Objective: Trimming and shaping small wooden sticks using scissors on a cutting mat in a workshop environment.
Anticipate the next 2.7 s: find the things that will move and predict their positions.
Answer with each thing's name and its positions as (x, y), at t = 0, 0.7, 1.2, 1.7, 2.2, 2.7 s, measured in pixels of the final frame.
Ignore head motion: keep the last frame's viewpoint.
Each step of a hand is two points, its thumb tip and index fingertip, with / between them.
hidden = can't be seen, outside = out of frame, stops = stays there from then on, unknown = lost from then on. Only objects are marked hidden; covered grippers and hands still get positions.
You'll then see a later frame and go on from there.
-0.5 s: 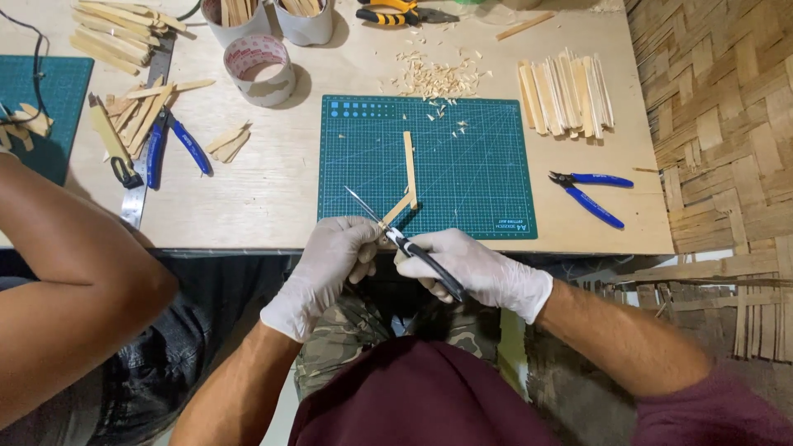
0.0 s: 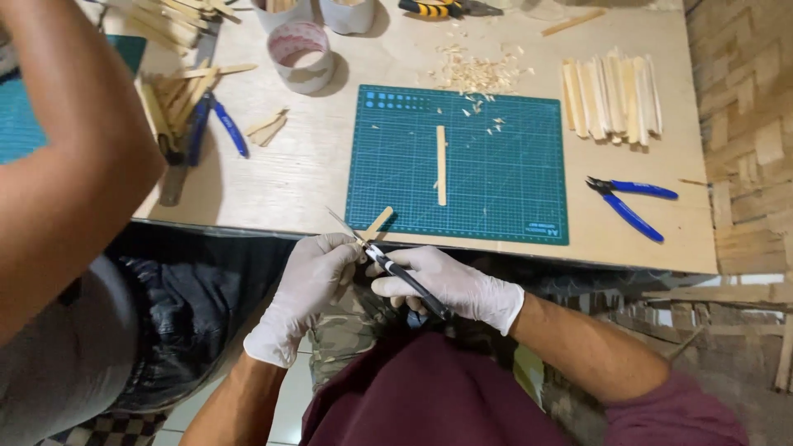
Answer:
black-handled scissors: (383, 260) (379, 240) (376, 242) (468, 209) (526, 170) (521, 167)
short flat wooden stick: (375, 225) (373, 209) (350, 226) (278, 172) hidden hidden
left hand: (358, 253)/(362, 262) (357, 228)/(357, 237) (350, 227)/(354, 234) (278, 172)/(289, 180) (253, 115)/(245, 107) (248, 106)/(249, 116)
right hand: (371, 290)/(367, 279) (373, 268)/(374, 269) (365, 267)/(370, 269) (446, 233)/(455, 205) (504, 203)/(526, 169) (514, 193)/(528, 162)

